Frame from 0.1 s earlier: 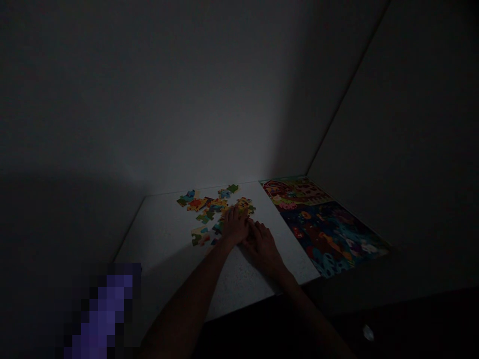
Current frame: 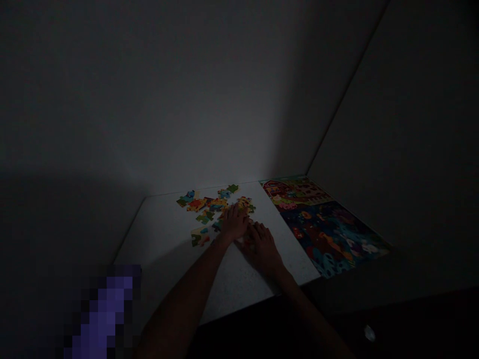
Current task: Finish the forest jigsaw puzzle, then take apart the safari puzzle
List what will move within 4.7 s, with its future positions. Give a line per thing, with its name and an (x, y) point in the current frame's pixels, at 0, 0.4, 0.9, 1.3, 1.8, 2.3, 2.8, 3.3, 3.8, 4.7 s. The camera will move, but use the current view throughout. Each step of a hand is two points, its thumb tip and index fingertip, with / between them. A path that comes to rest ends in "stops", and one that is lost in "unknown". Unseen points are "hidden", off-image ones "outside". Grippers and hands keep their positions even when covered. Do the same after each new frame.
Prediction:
loose colorful jigsaw pieces: (221, 213) (223, 211) (220, 211) (217, 214) (217, 216) (218, 221) (221, 222) (221, 217) (221, 217) (211, 217)
left hand: (247, 218)/(245, 208) (238, 210)/(237, 201) (210, 204)/(205, 195) (208, 207)/(202, 198) (209, 214)/(201, 206) (213, 230)/(203, 218) (206, 235)/(207, 226) (213, 246)/(212, 230) (218, 249)/(220, 236) (223, 253)/(226, 239)
right hand: (240, 244)/(248, 224) (241, 243)/(247, 226) (241, 243)/(245, 226) (240, 243)/(245, 226) (240, 244)/(247, 226) (239, 245)/(246, 226) (225, 246)/(236, 227) (233, 223)/(242, 210) (237, 201)/(246, 195) (210, 205)/(216, 196)

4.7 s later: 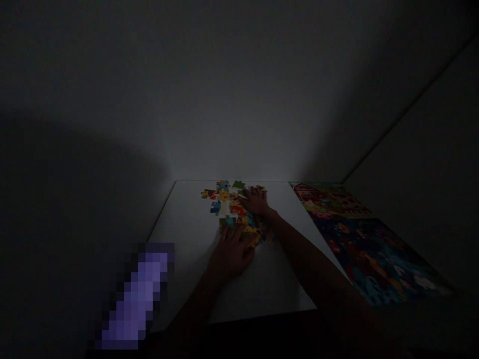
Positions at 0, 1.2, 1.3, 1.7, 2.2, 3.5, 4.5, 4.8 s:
loose colorful jigsaw pieces: (239, 210) (239, 216) (238, 216) (239, 221) (241, 218) (250, 221) (247, 210) (246, 209)
left hand: (253, 250)/(256, 236) (246, 240)/(239, 221) (245, 237)/(237, 220) (232, 222)/(221, 208) (224, 204)/(210, 198) (246, 191)/(231, 185) (278, 215)/(271, 201) unknown
right hand: (238, 198)/(244, 190) (255, 222)/(252, 210) (258, 224)/(255, 210) (271, 219)/(270, 210) (289, 209)/(282, 205) (264, 258)/(273, 234) (225, 241)/(230, 219) (225, 238)/(230, 218)

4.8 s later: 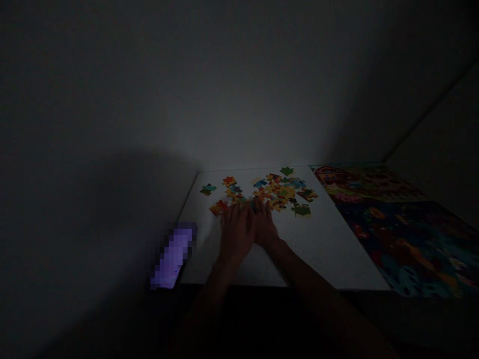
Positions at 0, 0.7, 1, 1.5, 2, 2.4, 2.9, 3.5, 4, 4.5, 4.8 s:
right hand: (238, 220)/(244, 202) (238, 220)/(247, 205) (245, 217)/(248, 204) (293, 191)/(298, 185) (289, 196)/(293, 189) (279, 204)/(285, 194) (265, 213)/(275, 201) (251, 227)/(261, 209) (243, 221)/(241, 205) (239, 207)/(238, 194) (255, 188)/(251, 185)

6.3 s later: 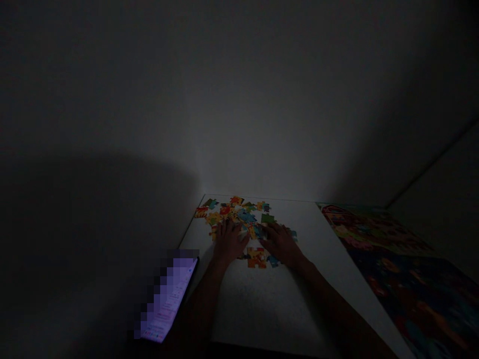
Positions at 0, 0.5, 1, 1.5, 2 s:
left hand: (247, 235)/(241, 223) (258, 244)/(252, 230) (268, 258)/(264, 238) (254, 253)/(255, 240) (236, 240)/(230, 228)
right hand: (262, 240)/(261, 227) (261, 235)/(255, 230) (278, 234)/(278, 225) (282, 244)/(282, 232) (287, 277)/(292, 249)

